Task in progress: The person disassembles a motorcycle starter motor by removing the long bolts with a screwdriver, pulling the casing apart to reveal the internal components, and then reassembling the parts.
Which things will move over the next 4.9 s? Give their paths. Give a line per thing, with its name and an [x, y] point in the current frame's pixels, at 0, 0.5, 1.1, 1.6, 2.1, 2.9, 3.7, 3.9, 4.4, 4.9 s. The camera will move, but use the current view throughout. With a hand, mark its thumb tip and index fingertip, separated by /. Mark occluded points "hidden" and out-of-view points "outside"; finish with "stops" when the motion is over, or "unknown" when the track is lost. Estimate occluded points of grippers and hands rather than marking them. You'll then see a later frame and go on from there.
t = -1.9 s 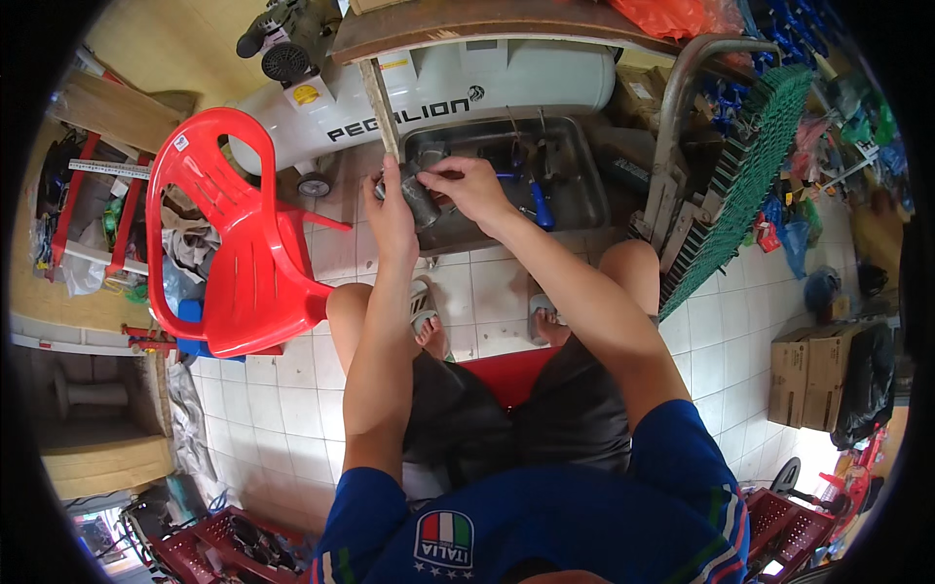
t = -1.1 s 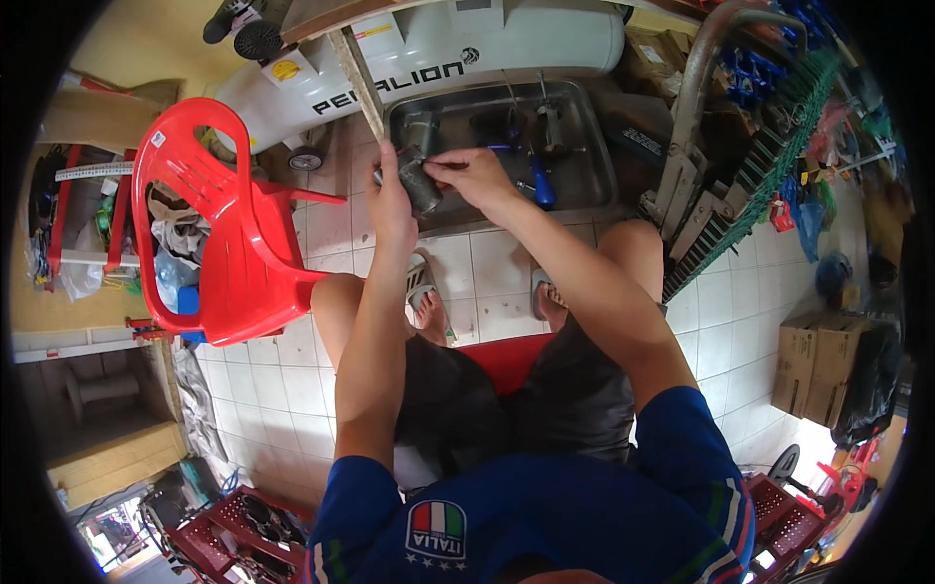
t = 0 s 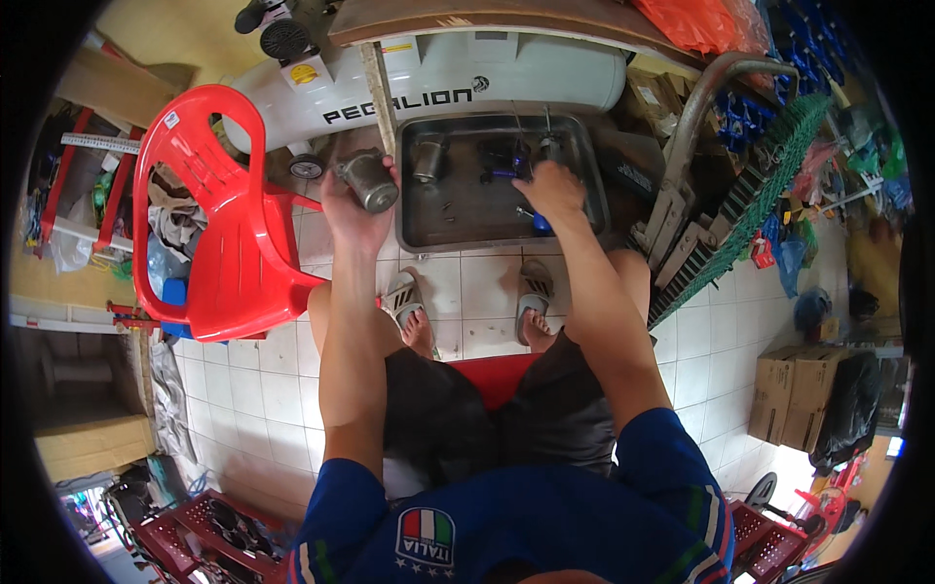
cylindrical metal starter motor body: [373, 187] [348, 187] [350, 176] [356, 177] [352, 179] [360, 179] [350, 181] [350, 181] [356, 182] [360, 179]
starter motor metal end cap: [355, 166] [333, 163] [323, 159] [321, 164] [315, 171] [326, 167] [313, 169] [312, 168] [318, 165] [324, 161]
long blue-handled screwdriver: [535, 197] [542, 169] [459, 214] [458, 219] [434, 226] [453, 239] [445, 237] [441, 242] [449, 242] [454, 244]
metal casing bolt: [487, 206] [527, 210] hidden hidden hidden hidden hidden hidden hidden hidden
left hand: [325, 166]/[370, 154] [303, 164]/[339, 155] [314, 158]/[318, 151] [341, 153]/[304, 159] [344, 151]/[299, 168] [354, 149]/[314, 161] [339, 148]/[298, 163] [336, 150]/[298, 163] [338, 150]/[306, 158] [344, 151]/[312, 154]
right hand: [515, 185]/[538, 181] [541, 186]/[554, 187] [488, 208]/[486, 218] [484, 213]/[482, 220] [464, 230]/[471, 209] [457, 248]/[485, 232] [459, 248]/[478, 240] [469, 221]/[467, 252] [463, 232]/[466, 243] [461, 262]/[468, 251]

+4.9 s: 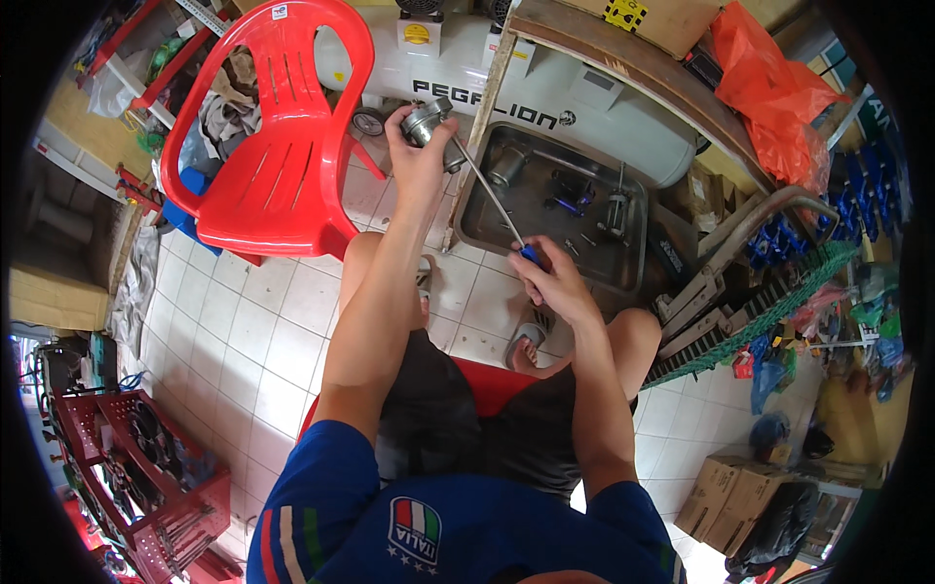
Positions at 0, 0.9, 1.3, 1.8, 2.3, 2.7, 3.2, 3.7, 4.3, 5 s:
starter motor metal end cap: [427, 121] [408, 120] [406, 120] [414, 118] [408, 120] [406, 123] [403, 118] [409, 120] [426, 121] [419, 122]
long blue-handled screwdriver: [524, 248] [523, 237] [525, 229] [525, 237] [527, 240] [519, 237] [527, 233] [524, 234] [524, 250] [521, 244]
left hand: [452, 121]/[415, 109] [437, 112]/[397, 109] [439, 116]/[388, 111] [440, 116]/[401, 106] [445, 115]/[395, 109] [439, 114]/[388, 112] [437, 113]/[391, 110] [444, 115]/[394, 109] [452, 122]/[418, 109] [452, 118]/[413, 108]
right hand: [510, 268]/[515, 260] [523, 266]/[519, 242] [527, 258]/[532, 229] [522, 247]/[519, 254] [533, 243]/[524, 261] [524, 240]/[511, 252] [534, 244]/[523, 249] [529, 247]/[528, 243] [508, 262]/[517, 260] [518, 248]/[520, 254]

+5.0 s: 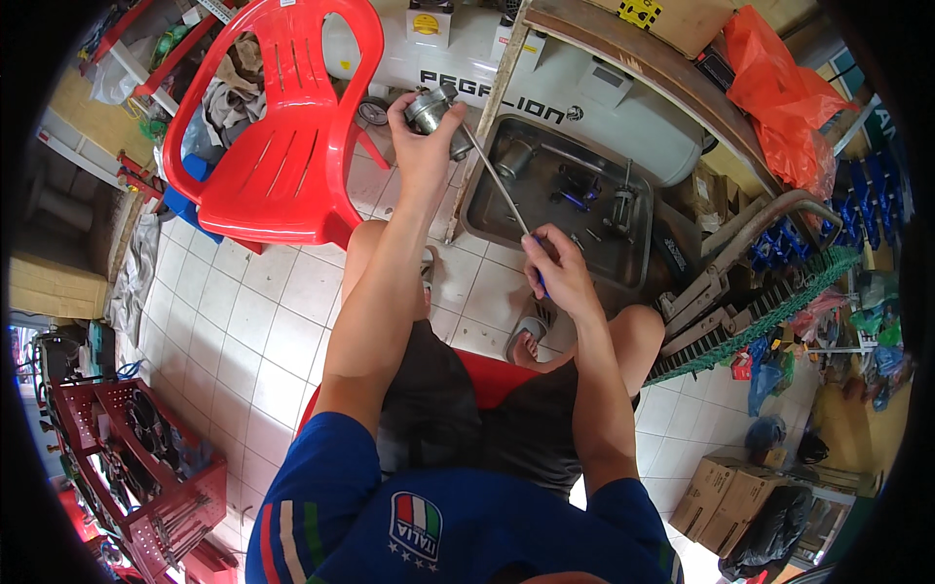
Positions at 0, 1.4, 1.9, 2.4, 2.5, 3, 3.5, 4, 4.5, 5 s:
cylindrical metal starter motor body: [457, 143] [450, 134] [462, 142] [476, 140] [473, 141] [470, 141] [463, 144] stops
starter motor metal end cap: [428, 111] [419, 96] [435, 107] [452, 102] [450, 101] [449, 100] [441, 105] [439, 107] [428, 105] [436, 107]
long blue-handled screwdriver: [527, 237] [536, 244] [528, 255] [530, 260] [524, 262] [531, 265] [532, 263] [535, 261] [529, 248] [533, 253]
left hand: [461, 108]/[422, 97] [453, 92]/[410, 81] [472, 106]/[425, 91] [493, 107]/[439, 85] [487, 106]/[435, 85] [479, 104]/[443, 87] [477, 108]/[434, 91] [471, 107]/[430, 92] [468, 103]/[418, 91] [471, 109]/[429, 92]
right hand: [524, 240]/[526, 247] [543, 245]/[526, 255] [525, 253]/[516, 259] [514, 278]/[520, 268] [512, 278]/[518, 261] [510, 276]/[518, 262] [516, 272]/[527, 246] [527, 277]/[522, 255] [526, 270]/[534, 243] [517, 269]/[526, 269]

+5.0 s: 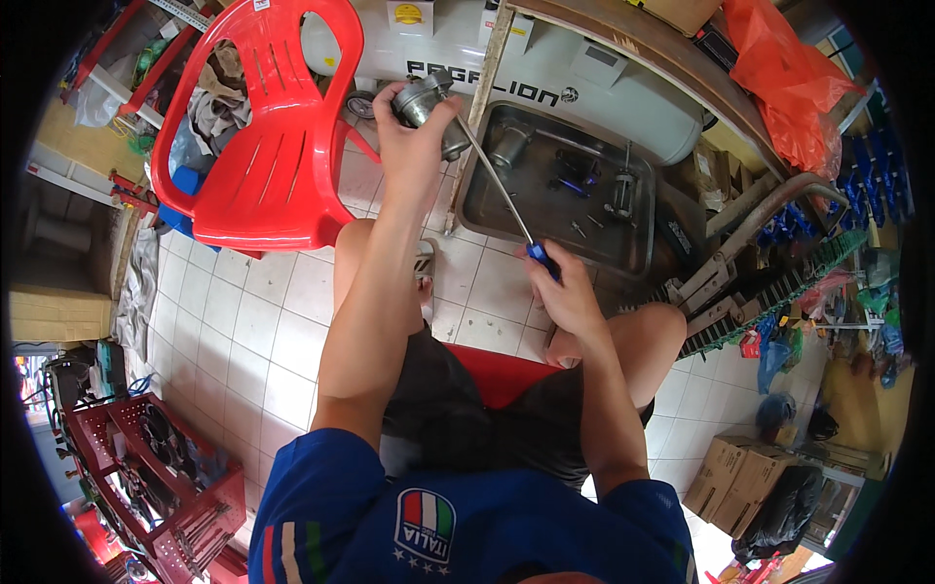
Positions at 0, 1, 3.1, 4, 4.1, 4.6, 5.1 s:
cylindrical metal starter motor body: [451, 137] [449, 141] [528, 198] stops
starter motor metal end cap: [421, 102] [439, 103] [527, 165] stops
long blue-handled screwdriver: [533, 245] [615, 191] [607, 224] stops
left hand: [457, 102]/[412, 87] [439, 91]/[435, 94] [526, 160]/[520, 154] [525, 157]/[521, 154] stops
right hand: [517, 264]/[526, 263] [608, 190]/[621, 197] [548, 178]/[541, 181] stops

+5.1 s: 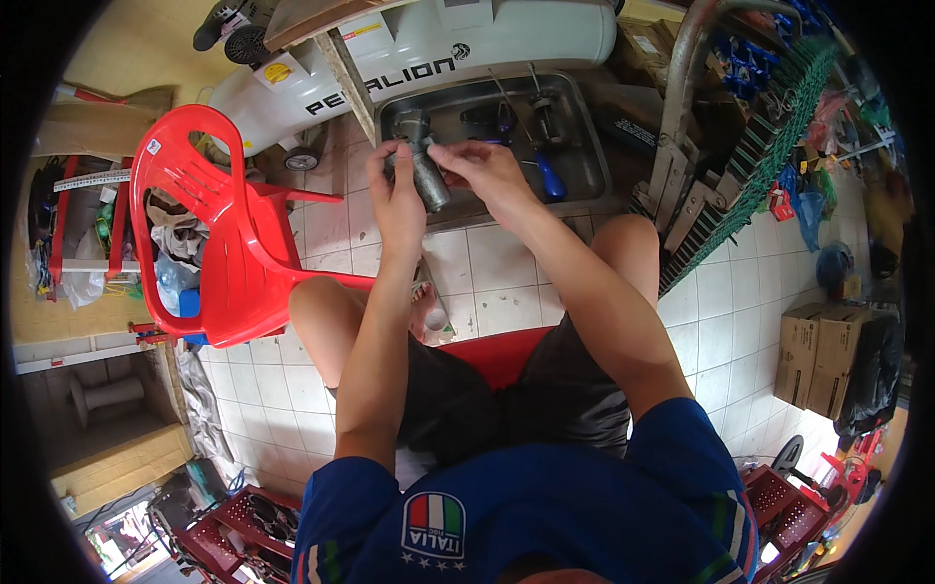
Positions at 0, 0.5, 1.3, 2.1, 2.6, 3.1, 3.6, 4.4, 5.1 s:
cylindrical metal starter motor body: [430, 184] [407, 176] [362, 185] [450, 167] [442, 188] [433, 176] [460, 149] [477, 154] [469, 143]
starter motor metal end cap: [412, 155] [383, 152] [336, 159] [444, 155] [431, 177] [419, 162] [383, 133] [372, 149] [360, 146]
metal casing bolt: [431, 150] [457, 139] [451, 176] hidden hidden hidden hidden hidden hidden
left hand: [402, 149]/[401, 146] [354, 151]/[367, 144] [313, 165]/[328, 153] [456, 184]/[398, 129] [452, 201]/[414, 139] [442, 184]/[402, 126] [391, 153]/[361, 121] [314, 156]/[378, 120] [318, 145]/[367, 130]
right hand: [436, 155]/[438, 160] [454, 139]/[457, 140] [451, 181]/[464, 173] [433, 193]/[447, 156] [431, 206]/[437, 159] [423, 198]/[432, 147] [448, 177]/[459, 137] [442, 190]/[454, 138] [449, 176]/[460, 135]

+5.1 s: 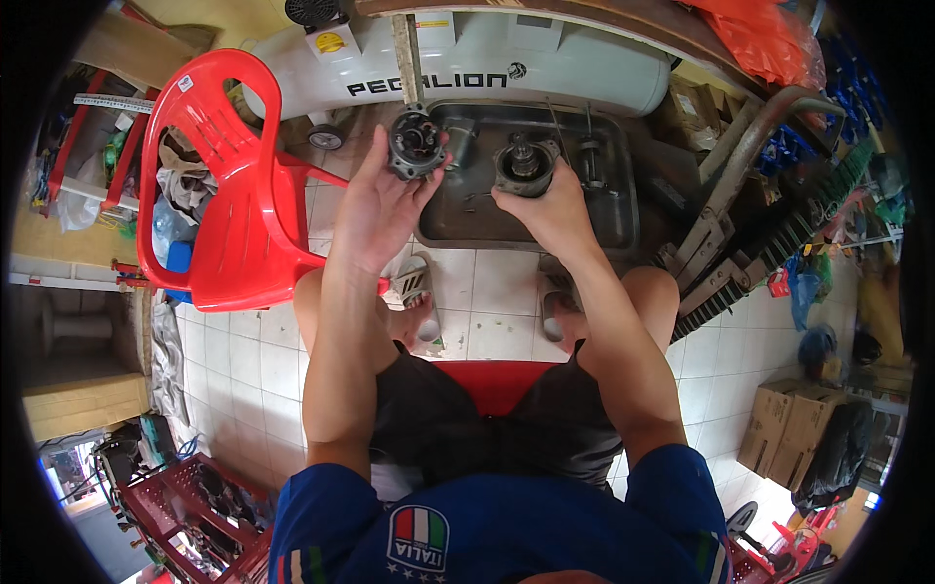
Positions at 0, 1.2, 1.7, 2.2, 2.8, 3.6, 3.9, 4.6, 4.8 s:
cylindrical metal starter motor body: [523, 168] [491, 194] [490, 193] [493, 192] [496, 194] [497, 189] [500, 191] stops
starter motor metal end cap: [416, 142] [459, 167] [458, 165] [469, 160] [478, 169] [487, 166] stops
left hand: [373, 129]/[426, 127] [479, 182]/[441, 135] [468, 170]/[439, 130] [478, 175]/[444, 133] [486, 198]/[449, 131] [477, 182]/[443, 130] [475, 199]/[446, 134] [492, 209]/[452, 128] [493, 208]/[447, 131]
right hand: [496, 196]/[515, 158] [480, 220]/[504, 172] [479, 220]/[504, 168] [481, 219]/[506, 175] [480, 217]/[502, 168] [472, 215]/[493, 165] [473, 214]/[491, 169] [478, 208]/[498, 163] [472, 210]/[498, 156]

